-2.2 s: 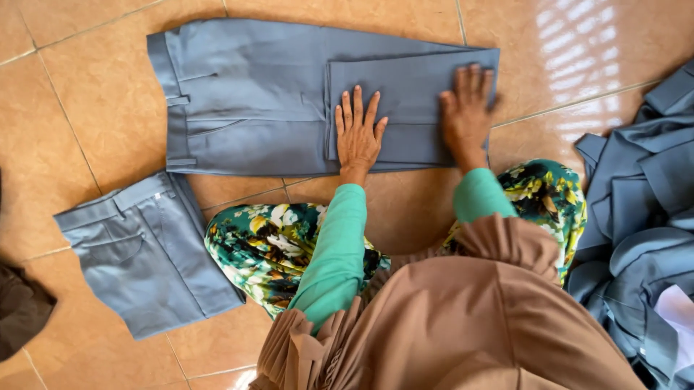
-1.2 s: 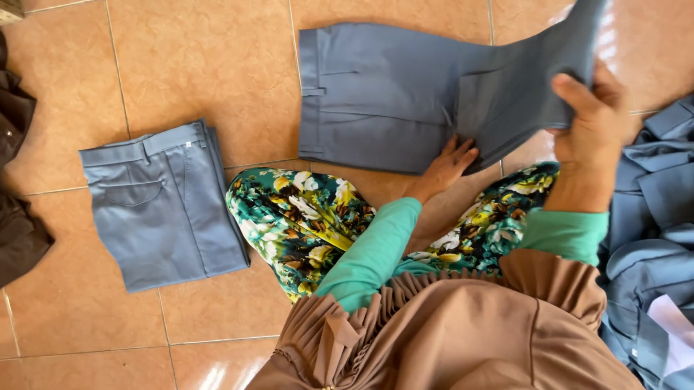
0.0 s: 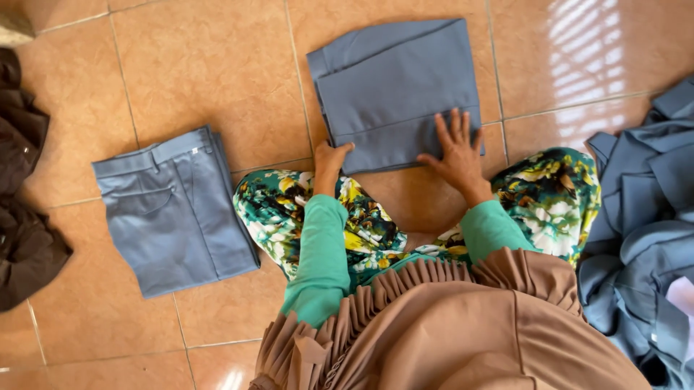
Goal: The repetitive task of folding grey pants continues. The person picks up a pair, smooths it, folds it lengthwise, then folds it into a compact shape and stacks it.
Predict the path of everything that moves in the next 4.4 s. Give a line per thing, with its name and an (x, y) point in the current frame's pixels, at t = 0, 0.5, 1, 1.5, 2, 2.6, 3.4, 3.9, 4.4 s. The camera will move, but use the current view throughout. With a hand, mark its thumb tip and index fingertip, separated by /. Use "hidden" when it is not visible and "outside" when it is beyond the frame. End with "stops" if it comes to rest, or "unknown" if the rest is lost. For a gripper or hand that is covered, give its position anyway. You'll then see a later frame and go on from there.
grey pants: (396, 95) (338, 129) (377, 99) (383, 99) (388, 107) (400, 111) (224, 138) (198, 217) (176, 227)
left hand: (356, 144)/(329, 140) (305, 151)/(297, 138) (412, 122)/(402, 106) (416, 134)/(408, 108) (352, 100)/(341, 80) (356, 117)/(336, 120) (152, 129)/(129, 143) (160, 234)/(140, 245) (151, 220)/(108, 213)
right hand: (419, 158)/(438, 116) (418, 183)/(392, 151) (416, 156)/(422, 149) (440, 120)/(451, 97) (418, 109)/(431, 84) (435, 109)/(451, 107) (258, 127)/(255, 98) (224, 222)/(235, 194) (202, 193)/(180, 169)

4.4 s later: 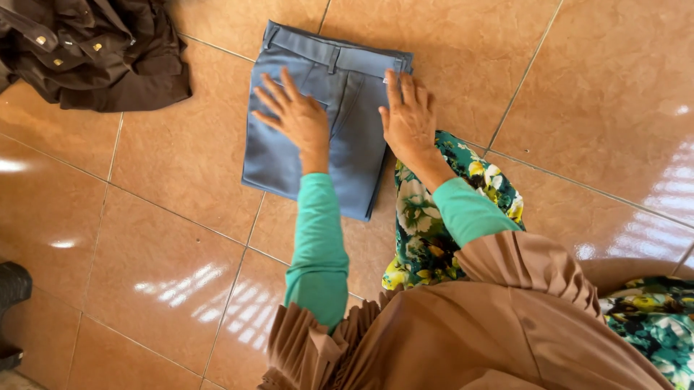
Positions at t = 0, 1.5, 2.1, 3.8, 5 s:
grey pants: (323, 121) (297, 110) stops
left hand: (306, 101)/(281, 69) (557, 131)/(558, 100) outside outside outside
right hand: (381, 107)/(390, 71) (581, 135)/(621, 113) outside outside outside

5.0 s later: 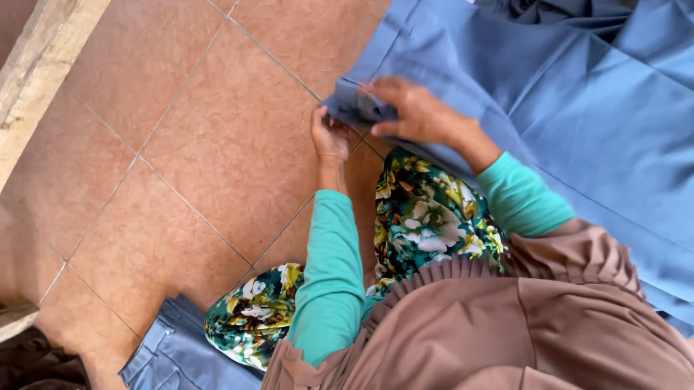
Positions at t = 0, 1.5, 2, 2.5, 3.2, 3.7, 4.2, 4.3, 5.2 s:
grey pants: (542, 130) (394, 116) (328, 138) (326, 139) (289, 163) (280, 171) (262, 187) (262, 187) (237, 213)
left hand: (327, 102)/(328, 106) (236, 182)/(239, 192) (240, 228)/(271, 230) (262, 214)/(279, 205) (265, 217)/(289, 213) (228, 247)/(239, 231) (244, 234)/(275, 222) (260, 219)/(287, 206) (244, 256)/(255, 263)
right hand: (387, 113)/(376, 71) (322, 191)/(298, 178) (278, 219)/(270, 219) (314, 197)/(298, 193) (309, 211)/(289, 202) (315, 210)/(291, 202) (304, 214)/(285, 206) (302, 214)/(284, 208) (313, 176)/(309, 170)

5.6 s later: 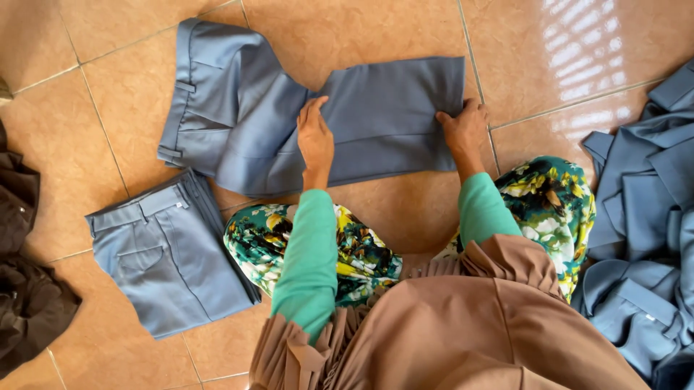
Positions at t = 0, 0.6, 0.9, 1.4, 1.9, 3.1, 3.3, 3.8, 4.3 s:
grey pants: (314, 121) (312, 129) (312, 133) (317, 136) (317, 135) (316, 131) (316, 131) (318, 128) (403, 101)
left hand: (316, 114)/(323, 98) (302, 115)/(282, 95) (380, 133)/(369, 110) (337, 135)/(317, 122) (372, 141)/(353, 123) (354, 187)/(350, 185) (360, 192)/(356, 188) (365, 174)/(344, 156) (498, 139)/(492, 110)
right hand: (438, 114)/(462, 107) (479, 112)/(489, 92) (389, 127)/(388, 106) (400, 117)/(402, 93) (398, 137)/(398, 114) (483, 117)/(493, 112) (482, 123)/(495, 117) (479, 114)/(492, 93) (610, 71)/(625, 25)

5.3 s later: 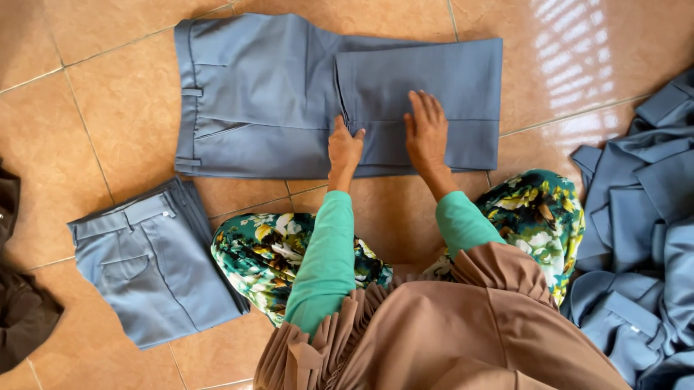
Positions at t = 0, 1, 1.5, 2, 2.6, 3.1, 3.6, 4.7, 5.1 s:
grey pants: (336, 103) (357, 114) (369, 122) (364, 126) (363, 128) (347, 134) (346, 130) (341, 125) (348, 126)
left hand: (363, 131)/(342, 118) (367, 147)/(361, 122) (430, 204)/(435, 182) (414, 207)/(411, 200) (290, 155)/(282, 156) (324, 148)/(303, 133) (324, 147)/(306, 129) (322, 147)/(305, 131) (374, 95)/(374, 79)
right hand: (406, 114)/(408, 93) (487, 136)/(494, 90) (394, 101)/(408, 77) (299, 147)/(306, 117) (435, 157)/(450, 135) (400, 97)/(399, 90) (385, 103)/(400, 112) (398, 51)/(395, 61) (425, 147)/(436, 148)

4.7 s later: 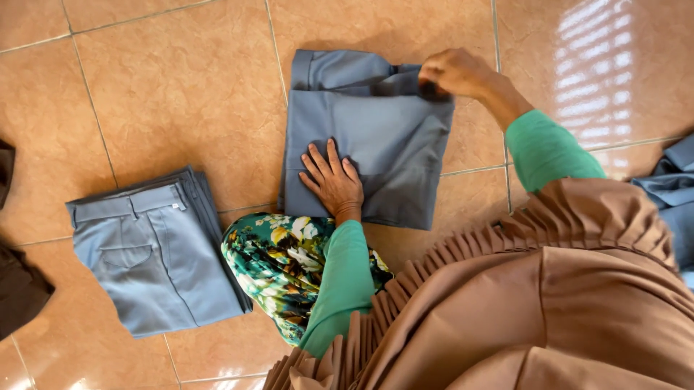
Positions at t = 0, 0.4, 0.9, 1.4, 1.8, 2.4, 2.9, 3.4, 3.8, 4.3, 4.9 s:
grey pants: (367, 141) (374, 144) (374, 144) (380, 146) (389, 150) (378, 146) (420, 146) (417, 144) (420, 143) (421, 140) (424, 149)
left hand: (344, 161)/(329, 143) (406, 118)/(408, 101) (432, 134)/(429, 126) (422, 123)/(425, 117) (446, 98)/(423, 101) (329, 108)/(320, 90) (336, 149)/(327, 142) (335, 136)/(317, 132) (408, 154)/(407, 128) (348, 168)/(317, 152) (368, 182)/(337, 177)
right hand: (434, 75)/(429, 83) (446, 171)/(456, 172) (435, 194)/(443, 192) (435, 202)/(442, 202) (429, 209)/(435, 196) (439, 194)/(441, 194) (492, 164)/(496, 134) (503, 87)/(507, 87) (417, 134)/(426, 108) (460, 142)/(476, 117) (428, 244)/(438, 188)

